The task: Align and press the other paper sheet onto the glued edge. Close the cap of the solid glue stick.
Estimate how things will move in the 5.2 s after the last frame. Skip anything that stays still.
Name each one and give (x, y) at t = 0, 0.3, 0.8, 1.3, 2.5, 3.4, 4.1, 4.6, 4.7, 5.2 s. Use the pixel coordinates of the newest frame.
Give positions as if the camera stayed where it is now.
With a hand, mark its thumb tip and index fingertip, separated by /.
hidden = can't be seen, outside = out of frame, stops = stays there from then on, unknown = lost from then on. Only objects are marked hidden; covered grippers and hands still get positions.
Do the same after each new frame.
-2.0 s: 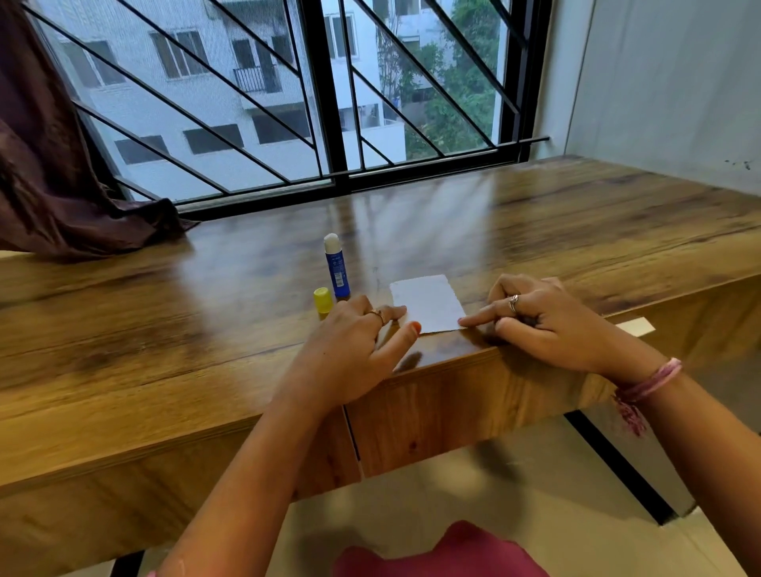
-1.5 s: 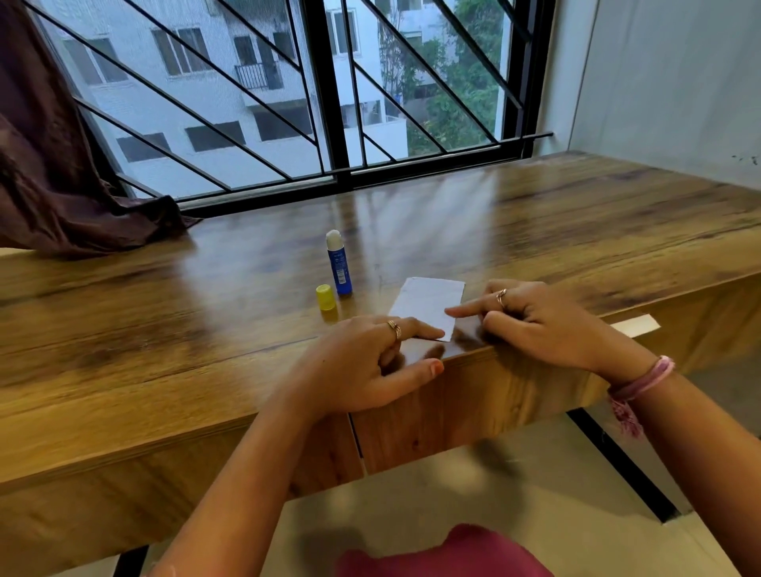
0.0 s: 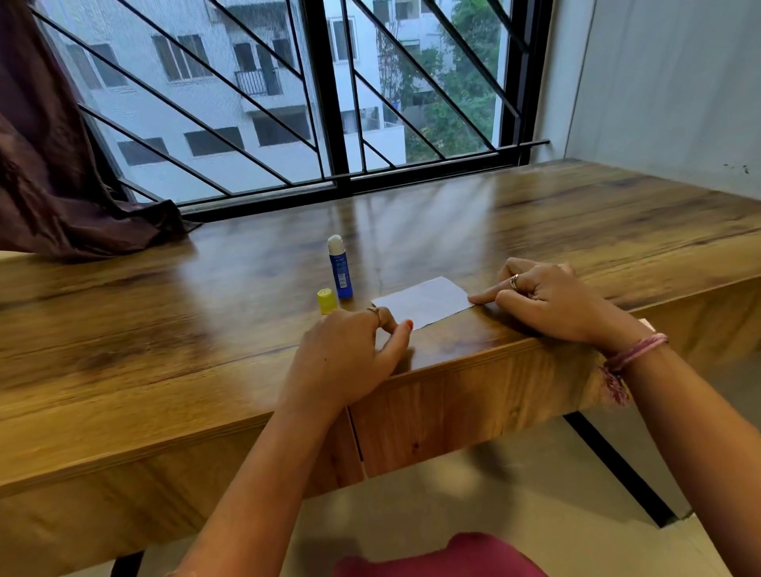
small white paper sheets: (421, 305) (426, 303) (422, 302) (413, 305) (436, 287) stops
blue glue stick: (340, 269) (340, 269) (340, 269) (340, 269) (340, 269) (340, 271) (331, 246) (342, 253) stops
left hand: (413, 317)/(402, 329) (415, 325)/(397, 300) (441, 364)/(413, 292) (441, 363)/(401, 297) (339, 290)/(304, 271) (351, 274)/(341, 256) (335, 248)/(335, 235) (345, 258)/(349, 244) stops
right hand: (492, 287)/(464, 293) (491, 279)/(460, 270) (428, 319)/(404, 291) (428, 318)/(421, 280) (434, 296)/(432, 267) (439, 292)/(429, 262) (346, 277)/(348, 263) (342, 290)/(343, 292) (341, 292)/(341, 288) (334, 293)/(344, 288)

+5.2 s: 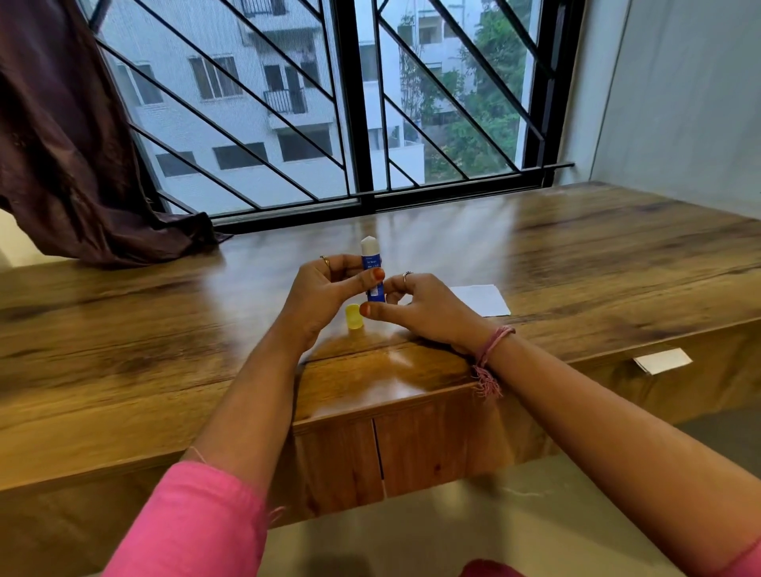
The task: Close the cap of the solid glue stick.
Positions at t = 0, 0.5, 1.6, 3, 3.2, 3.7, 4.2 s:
left hand: (376, 275)/(376, 261) (377, 272)/(377, 260) (378, 272)/(378, 261) (388, 282)/(381, 268) stops
right hand: (362, 307)/(372, 302) (359, 308)/(386, 307) (358, 309)/(391, 304) (362, 310)/(390, 302) (363, 309)/(393, 303) (367, 312)/(398, 310) (366, 312)/(397, 311)

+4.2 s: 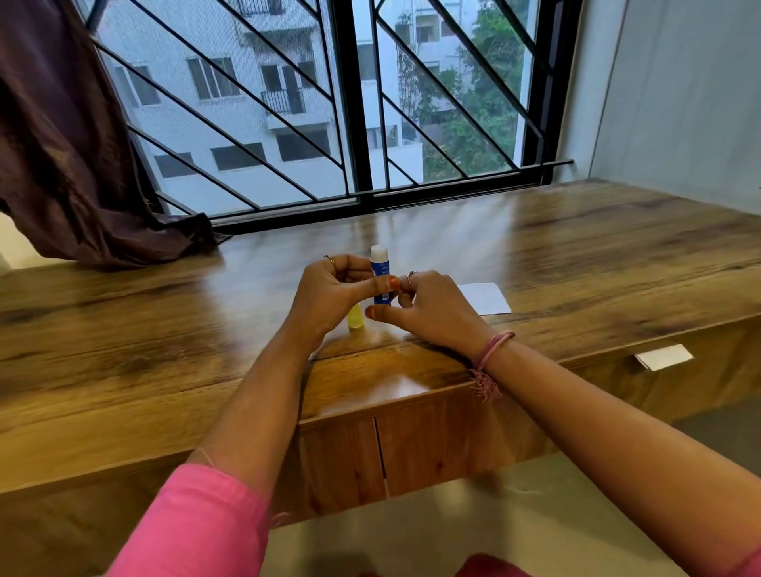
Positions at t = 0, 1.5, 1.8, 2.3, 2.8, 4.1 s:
blue glue stick: (380, 276) (375, 288) (368, 289) (372, 284) (373, 290) (370, 281)
yellow glue stick cap: (354, 316) (346, 260) (358, 260) (363, 259) (368, 264) (366, 252)
left hand: (391, 281)/(382, 268) (337, 252)/(337, 249) (348, 252)/(349, 248) (354, 253)/(358, 254) (359, 258)/(364, 257) (375, 286)/(363, 263)
right hand: (366, 311)/(397, 309) (371, 313)/(370, 288) (372, 310)/(364, 285) (375, 306)/(370, 275) (373, 311)/(365, 288) (446, 269)/(432, 265)

